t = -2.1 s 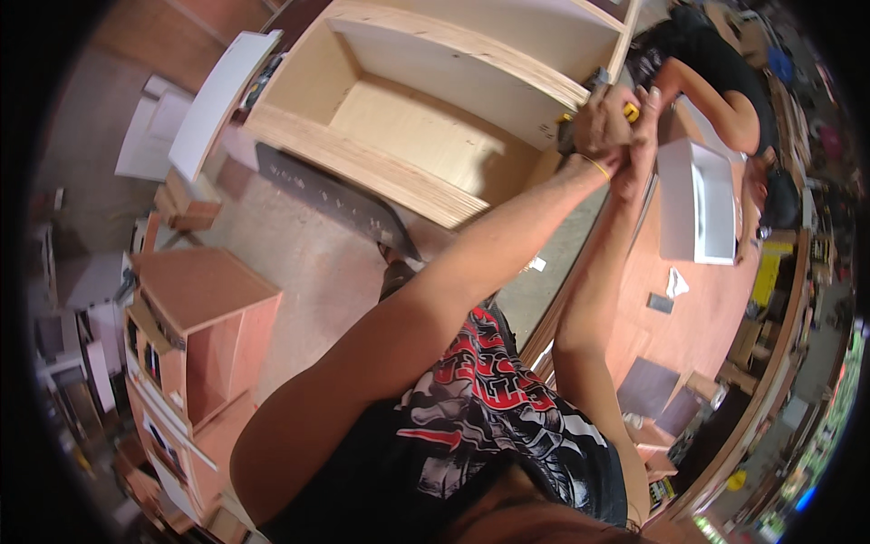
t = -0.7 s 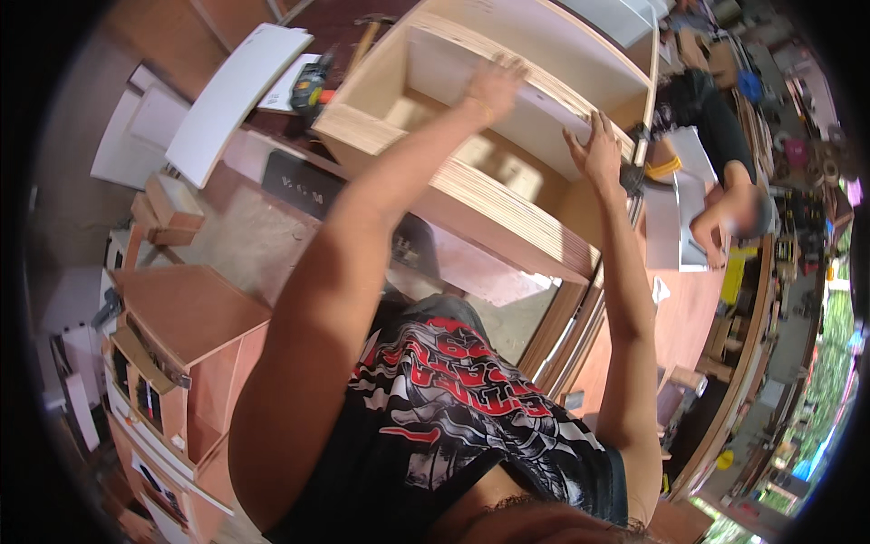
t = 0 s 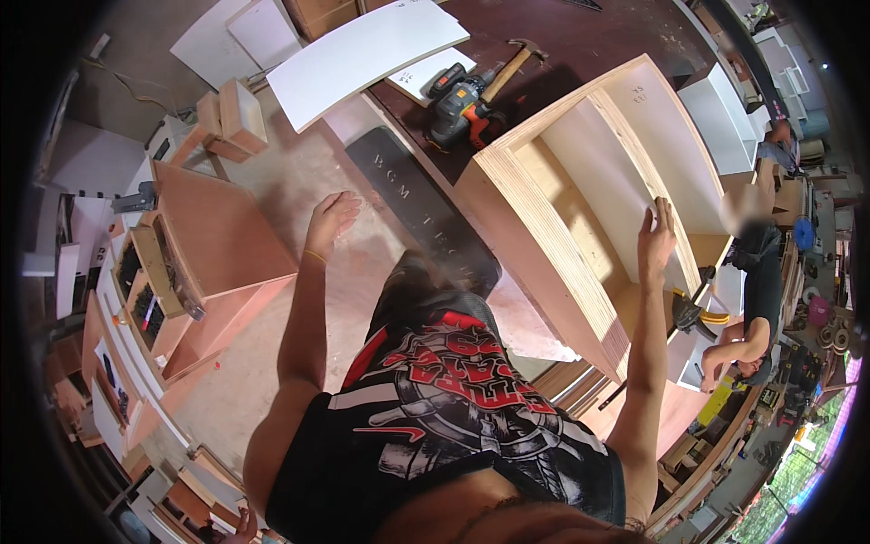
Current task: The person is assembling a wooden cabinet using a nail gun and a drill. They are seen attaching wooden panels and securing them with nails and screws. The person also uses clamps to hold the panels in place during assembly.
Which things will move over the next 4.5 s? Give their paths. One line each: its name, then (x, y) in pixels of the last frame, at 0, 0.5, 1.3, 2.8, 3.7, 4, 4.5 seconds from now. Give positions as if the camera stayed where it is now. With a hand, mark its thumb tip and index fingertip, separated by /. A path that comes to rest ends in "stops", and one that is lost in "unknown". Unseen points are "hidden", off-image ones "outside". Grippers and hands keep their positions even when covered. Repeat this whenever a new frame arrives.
orange and black cordless drill: (474, 122) (474, 122) (474, 122) outside outside outside outside
left hand: (350, 195)/(356, 196) (436, 141)/(442, 112) (426, 105)/(463, 79) (379, 406)/(412, 391) outside outside (419, 540)/(425, 535)
right hand: (652, 210)/(659, 198) (670, 215)/(674, 216) (653, 206)/(659, 217) (475, 487)/(480, 451) outside outside outside

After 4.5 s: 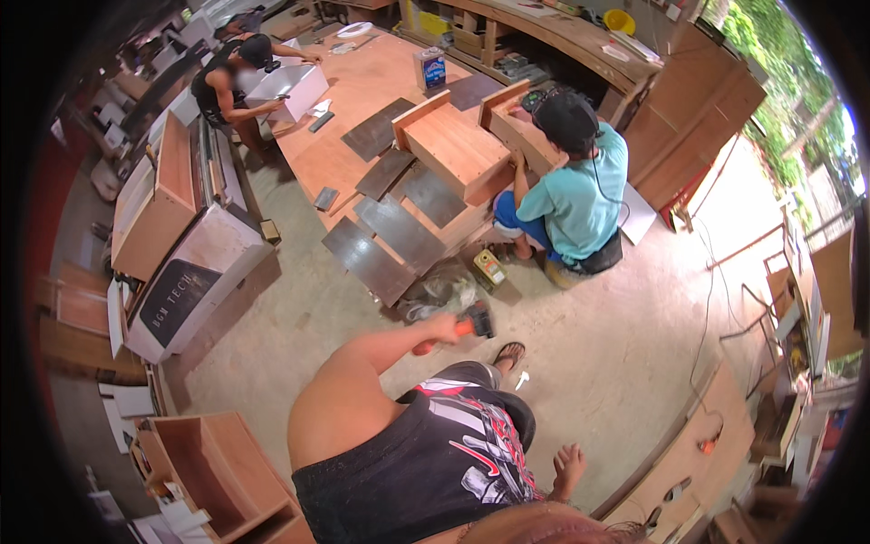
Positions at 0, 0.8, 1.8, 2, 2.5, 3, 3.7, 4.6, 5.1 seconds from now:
orange and black cordless drill: (459, 328) (569, 346) hidden hidden (691, 279) (687, 281) (681, 292) stops
left hand: (453, 344)/(451, 335) (572, 364)/(566, 367) (635, 252)/(631, 256) (645, 253)/(641, 257) (658, 263)/(655, 268) (666, 271)/(662, 276) (685, 288)/(682, 294) stops
right hand: (578, 443)/(575, 443) (700, 322)/(699, 327) (708, 115)/(706, 113) (716, 66)/(716, 62) (702, 33)/(700, 28) stops

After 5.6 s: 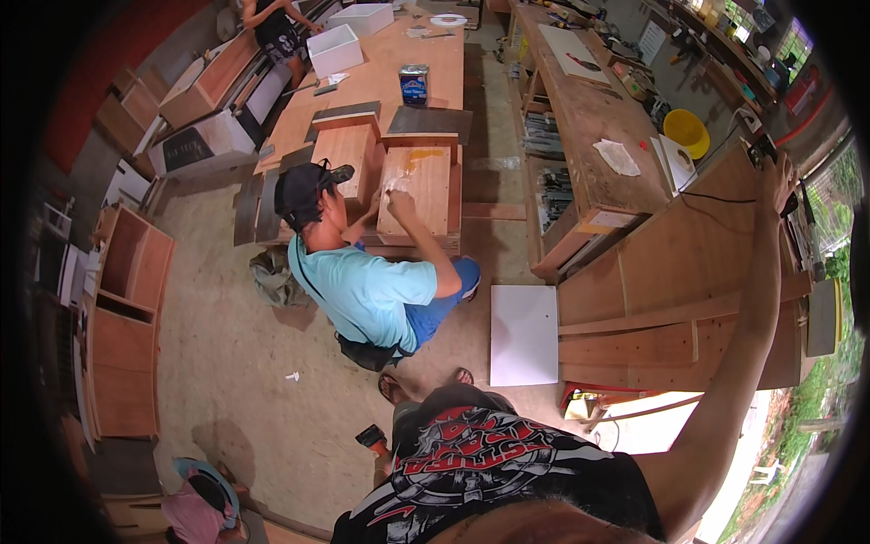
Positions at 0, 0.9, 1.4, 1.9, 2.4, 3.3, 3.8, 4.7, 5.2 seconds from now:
orange and black cordless drill: (374, 442) (346, 457) (306, 482) (270, 461) (205, 403) (150, 239) (148, 137) (190, 79) (190, 78)
left hand: (403, 452)/(398, 452) (366, 462)/(363, 463) (314, 477)/(316, 479) (276, 443)/(277, 446) (215, 395)/(215, 396) (155, 237)/(154, 238) (154, 133)/(154, 132) (194, 76)/(192, 76) (194, 76)/(193, 75)
right hand: (766, 168)/(769, 161) (564, 273)/(570, 268) (343, 358)/(350, 352) (285, 329)/(293, 325) (192, 289)/(198, 286) (204, 181)/(210, 182) (197, 132)/(202, 133) (190, 90)/(200, 74) (190, 91)/(201, 74)

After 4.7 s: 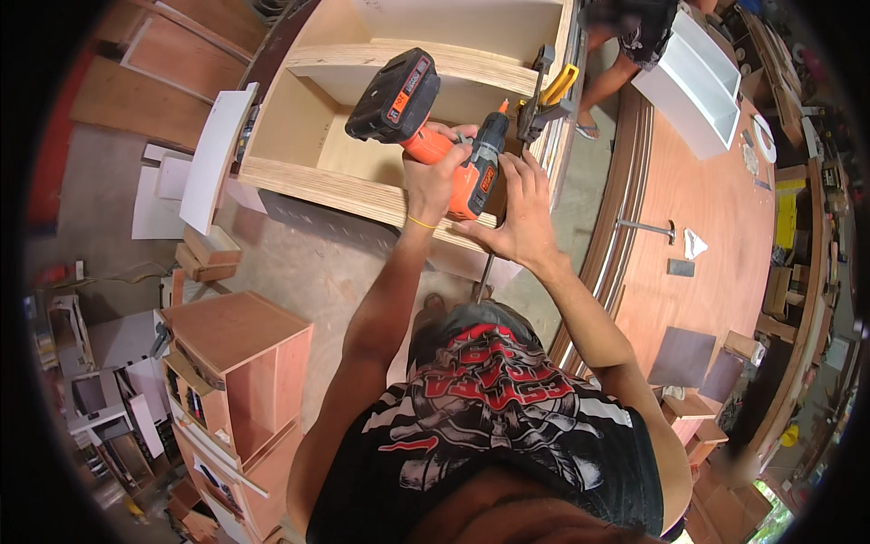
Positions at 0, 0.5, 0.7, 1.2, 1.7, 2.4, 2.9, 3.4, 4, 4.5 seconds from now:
orange and black cordless drill: (435, 143) (441, 144) (441, 146) (442, 149) (441, 149) (444, 144) (445, 143) (445, 142) (446, 135) (328, 198)
left hand: (468, 148)/(452, 137) (471, 148)/(457, 135) (475, 145)/(460, 136) (478, 146)/(464, 138) (476, 143)/(466, 139) (478, 140)/(471, 135) (479, 139)/(472, 135) (479, 136)/(470, 135) (477, 128)/(469, 125) (355, 185)/(346, 179)

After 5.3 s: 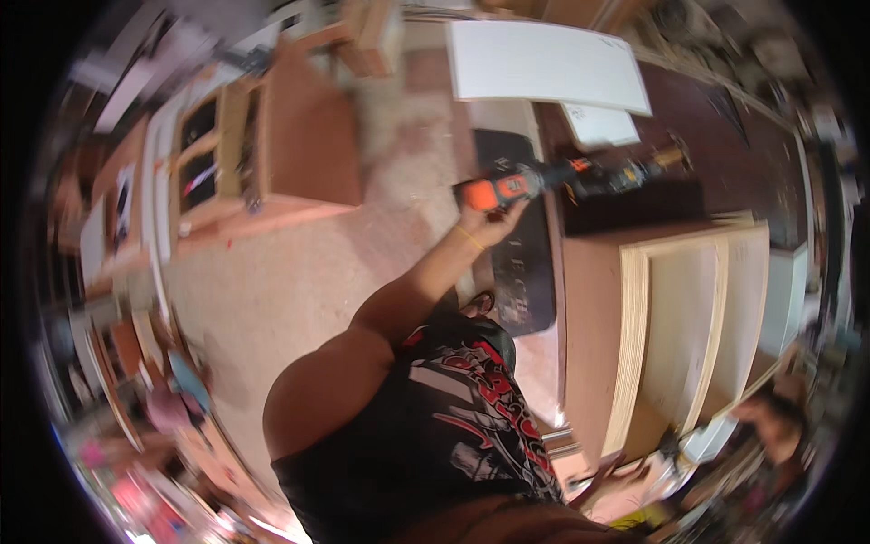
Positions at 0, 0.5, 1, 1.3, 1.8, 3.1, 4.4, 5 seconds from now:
orange and black cordless drill: (510, 188) (325, 232) (187, 270) (175, 271) (156, 231) (207, 130) hidden hidden
gray and yellow cordless drill: (618, 178) (618, 178) (618, 178) (618, 178) (618, 178) (618, 178) (609, 169) (689, 337)
small dark screws: hidden hidden hidden hidden hidden (292, 181) (561, 357) (666, 419)
left hand: (486, 172)/(504, 177) (293, 220)/(315, 207) (170, 277)/(175, 260) (158, 276)/(165, 257) (141, 230)/(150, 211) (195, 133)/(199, 130) (594, 157)/(605, 162) (659, 258)/(672, 255)
right hand: (627, 455)/(647, 459) (642, 298)/(656, 291) (348, 193)/(355, 182) (219, 174)/(224, 170) (217, 165)/(219, 158) (282, 189)/(281, 184) (551, 354)/(544, 352) (664, 419)/(659, 412)

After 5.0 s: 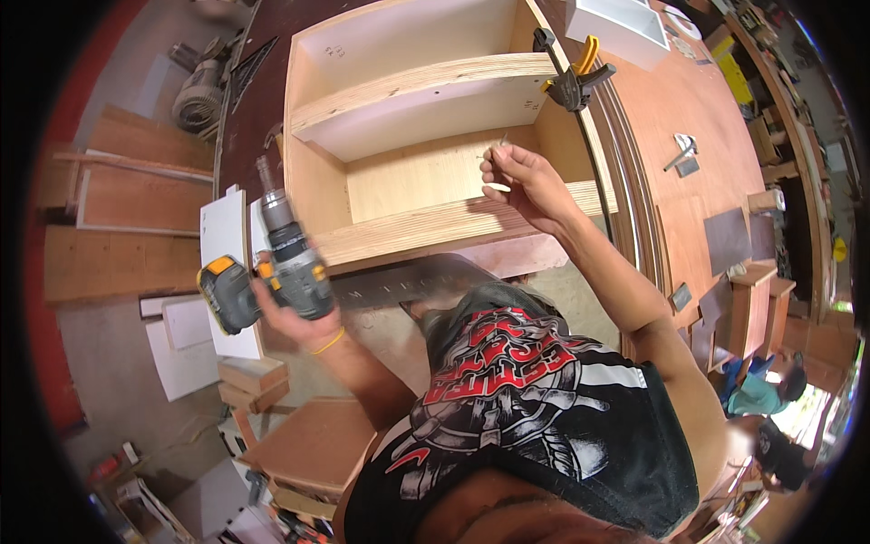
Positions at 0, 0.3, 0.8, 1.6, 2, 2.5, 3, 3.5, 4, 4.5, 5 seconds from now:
gray and yellow cordless drill: (279, 272) (460, 247) (542, 210) (531, 190) (524, 181) (518, 170) (519, 154) stops
small dark screws: (500, 144) (525, 129) (559, 126) (543, 126) (543, 117) (541, 115) hidden hidden hidden hidden (541, 97)
left hand: (262, 285)/(265, 256) (448, 244)/(426, 223) (525, 211)/(505, 194) (524, 192)/(505, 179) (526, 181)/(503, 171) (526, 170)/(504, 162) (538, 145)/(518, 144) (539, 143)/(524, 142) (539, 141)/(524, 141) (541, 137)/(528, 142) (541, 136)/(535, 140)
right hand: (499, 149)/(489, 161) (532, 123)/(519, 133) (558, 121)/(546, 136) (539, 115)/(534, 125) (542, 111)/(535, 120) (539, 110)/(533, 118) (535, 105)/(522, 104) (533, 104)/(521, 105) (532, 106)/(524, 99) (506, 95)/(508, 68) (603, 19)/(586, 16)

